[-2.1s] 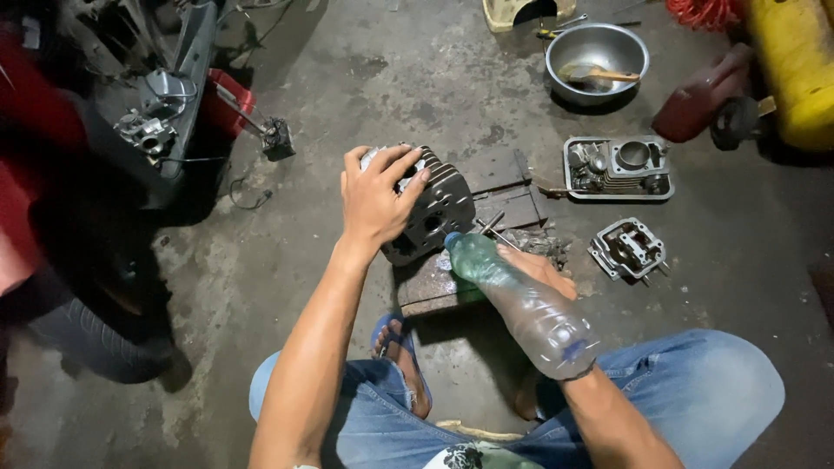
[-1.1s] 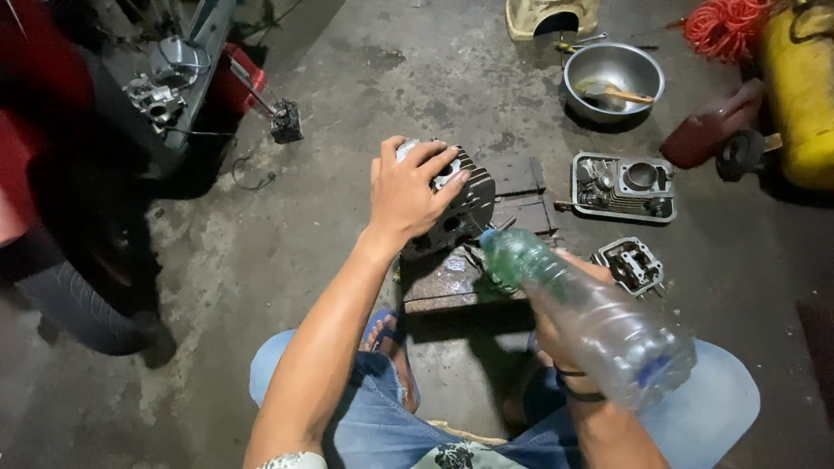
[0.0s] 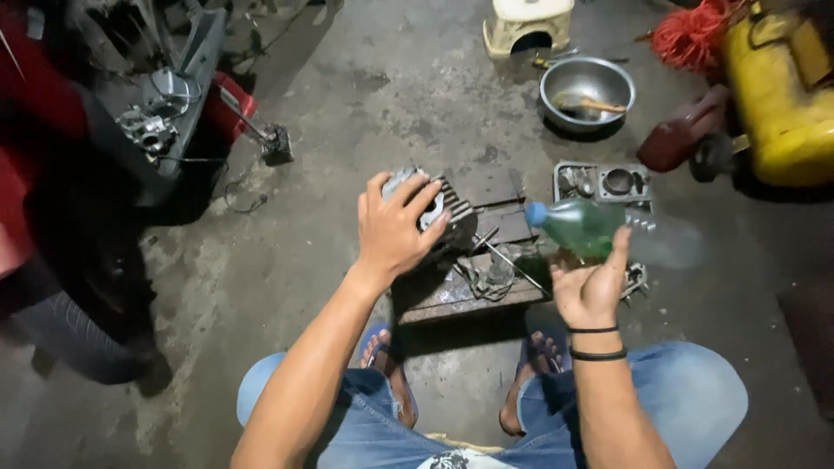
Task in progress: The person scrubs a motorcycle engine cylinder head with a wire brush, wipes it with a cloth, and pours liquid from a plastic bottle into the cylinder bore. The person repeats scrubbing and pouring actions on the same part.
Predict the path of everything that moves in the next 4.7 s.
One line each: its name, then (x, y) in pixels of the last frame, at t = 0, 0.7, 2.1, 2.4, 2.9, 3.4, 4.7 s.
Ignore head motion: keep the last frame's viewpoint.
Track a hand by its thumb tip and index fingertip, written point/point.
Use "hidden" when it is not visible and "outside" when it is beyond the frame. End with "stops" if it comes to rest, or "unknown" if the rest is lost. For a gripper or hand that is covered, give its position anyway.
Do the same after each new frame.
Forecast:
plastic bottle with blue cap: (610, 232) (512, 174) (540, 150) stops
left hand: (446, 215)/(437, 187) (360, 179)/(349, 150) (361, 167)/(361, 152) (425, 197)/(412, 162) (459, 198)/(436, 175) (503, 194)/(495, 165) (466, 172)/(428, 207)
right hand: (626, 229)/(592, 232) (534, 159)/(482, 172) (538, 103)/(533, 84) (498, 219)/(502, 199) (590, 234)/(601, 224) (617, 166)/(622, 171) (624, 141)/(626, 139)

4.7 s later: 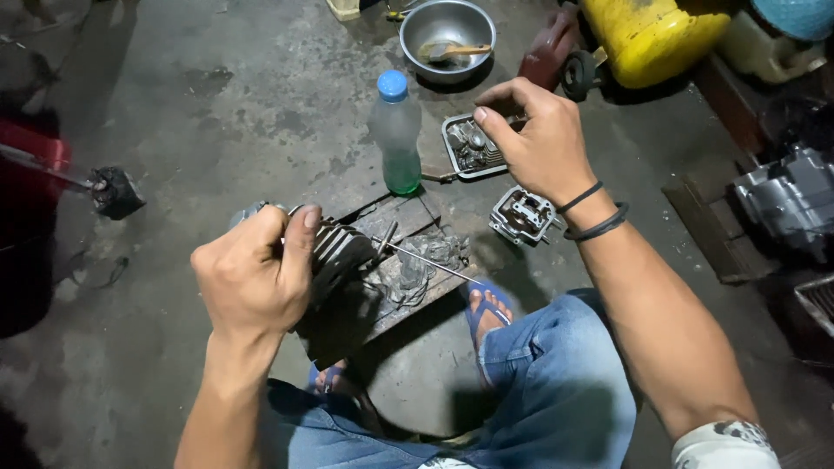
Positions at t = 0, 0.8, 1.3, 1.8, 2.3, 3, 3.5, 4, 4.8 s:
finned engine cylinder head: (319, 267) (319, 267) (319, 267) (319, 267) (313, 264) (303, 259) (291, 245) (250, 240) (252, 238)
left hand: (302, 209)/(268, 270) (281, 334)/(205, 190) (432, 420)/(396, 253) (83, 211)/(45, 89) (373, 311)/(340, 196) (268, 267)/(233, 227) (214, 210)/(203, 204) (168, 206)/(174, 207) (168, 203)/(174, 208)
right hand: (480, 109)/(482, 105) (317, 355)/(276, 237) (406, 134)/(397, 43) (329, 299)/(273, 260) (394, 193)/(255, 230) (401, 242)/(398, 210) (414, 258)/(413, 229) (396, 255)/(400, 229) (405, 267)/(400, 238)

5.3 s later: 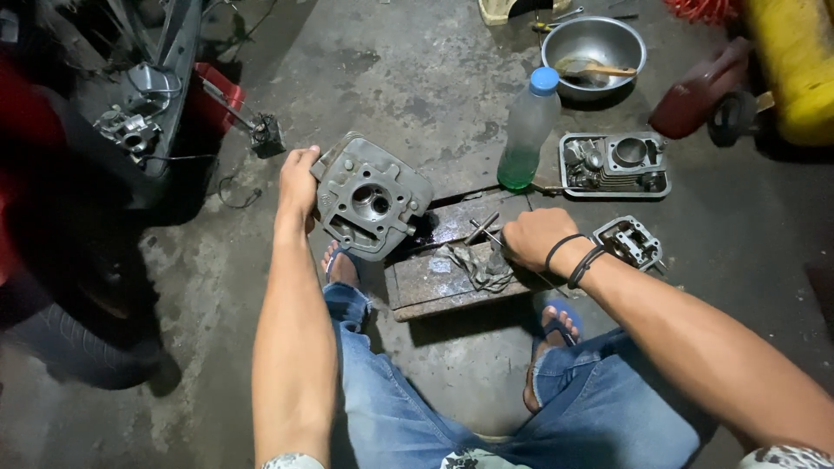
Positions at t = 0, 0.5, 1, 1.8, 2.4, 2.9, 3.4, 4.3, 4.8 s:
finned engine cylinder head: (370, 195) (374, 197) (388, 198) (414, 206) (409, 213) (410, 213) (411, 213) (431, 240) (429, 234)
metal T-handle wrench: (498, 241) (503, 242) (503, 232) (470, 186) (458, 180) (464, 180) (469, 193) stops
left hand: (320, 147)/(321, 154) (324, 146)/(322, 151) (333, 143)/(328, 147) (379, 149)/(364, 147) (386, 180)/(375, 167) (388, 179)/(374, 165) (378, 173)/(376, 168) (407, 220)/(407, 206) (394, 211)/(406, 208)
right hand: (516, 248)/(525, 239) (494, 250)/(522, 238) (505, 236)/(520, 239) (474, 199)/(486, 192) (477, 194)/(473, 190) (482, 195)/(480, 190) (473, 193)/(479, 186) (473, 239)/(463, 224) (477, 231)/(469, 216)

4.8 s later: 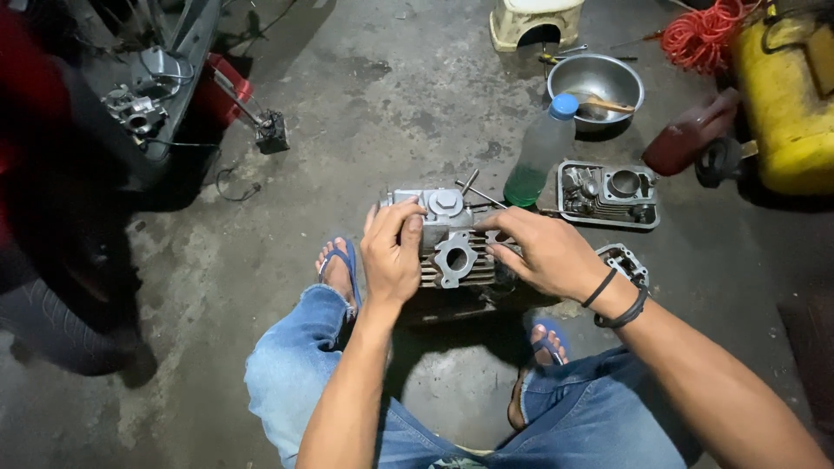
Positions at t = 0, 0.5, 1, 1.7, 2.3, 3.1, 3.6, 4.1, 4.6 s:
finned engine cylinder head: (447, 244) (410, 246) (415, 249) (451, 259) (436, 257) (453, 237) (416, 235) (410, 234) (436, 240)
left hand: (416, 218)/(425, 217) (422, 214)/(424, 213) (422, 215)/(424, 215) (424, 218)/(424, 220) (425, 224)/(425, 228) (415, 180)/(418, 183) (373, 171)/(381, 174) (372, 170)/(382, 176) (373, 179)/(368, 169)
right hand: (491, 245)/(484, 230) (471, 286)/(462, 255) (457, 293)/(464, 267) (449, 310)/(459, 275) (462, 287)/(470, 277) (516, 238)/(511, 221) (519, 236)/(515, 216) (519, 238)/(516, 216) (571, 161)/(599, 136)

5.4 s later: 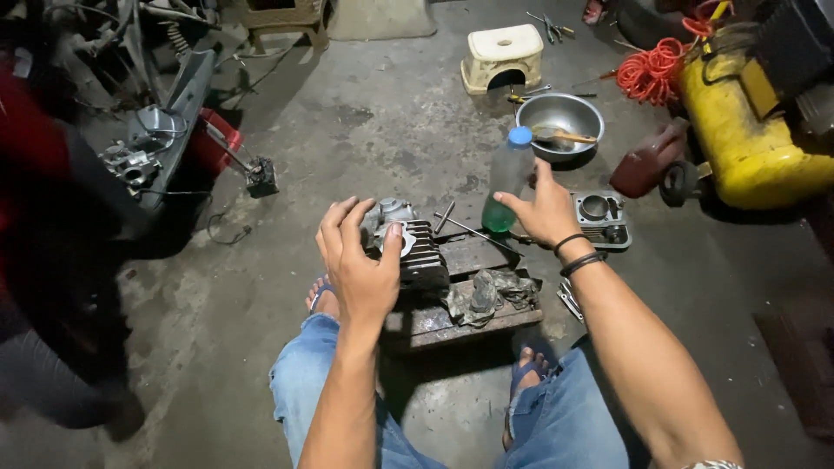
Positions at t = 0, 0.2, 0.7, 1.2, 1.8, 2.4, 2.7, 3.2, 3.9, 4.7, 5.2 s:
plastic bottle with blue cap: (508, 180) (519, 159) (472, 262) (554, 230) (531, 94) (527, 192) (531, 226) (532, 244) (540, 239) (542, 269) (544, 264)
left hand: (398, 229)/(373, 204) (404, 232)/(381, 207) (484, 281)/(513, 279) (525, 307)/(489, 222) (329, 204)/(324, 191) (322, 202)/(321, 191) (320, 201)/(319, 192) (323, 202)/(321, 192) stops
right hand: (499, 196)/(531, 159) (503, 174)/(546, 130) (491, 215)/(459, 185) (526, 265)/(510, 174) (496, 127)/(535, 66) (565, 250)/(495, 163) (511, 244)/(468, 179) (502, 206)/(476, 182) (509, 221)/(472, 185) (499, 219)/(480, 195) (494, 213)/(469, 191)

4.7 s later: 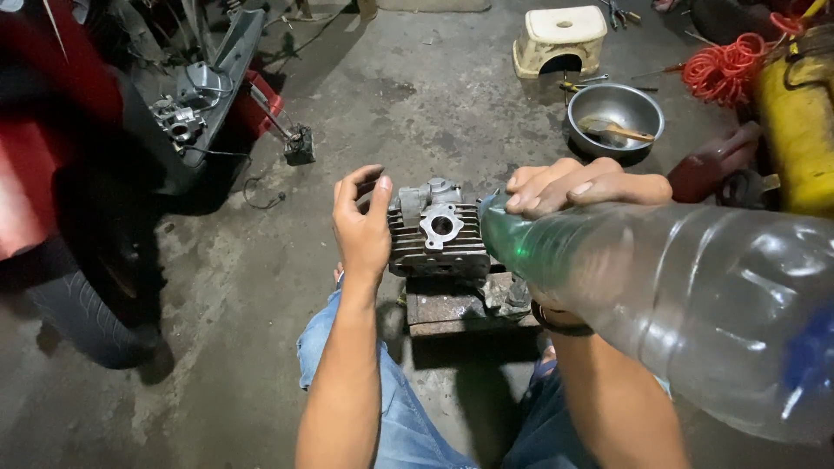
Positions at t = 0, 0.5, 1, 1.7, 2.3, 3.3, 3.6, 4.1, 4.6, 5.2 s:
plastic bottle with blue cap: (671, 289) (670, 283) (688, 128) (599, 156) (548, 175) stops
left hand: (383, 180)/(381, 170) (383, 182)/(381, 171) (381, 180)/(380, 170) (388, 181)/(380, 170) (384, 181)/(378, 171) (388, 181)/(380, 170) (391, 184)/(384, 172) (395, 192)/(389, 181) (402, 188)/(405, 190) (398, 186)/(403, 212)
right hand: (611, 224)/(586, 193) (602, 216)/(572, 188) (759, 169)/(762, 103) (630, 118)/(616, 136) (582, 140)/(561, 162) (690, 129)/(682, 135) (725, 135)/(708, 137) (708, 139)/(698, 146) (706, 139)/(692, 142) (689, 137)/(678, 142)

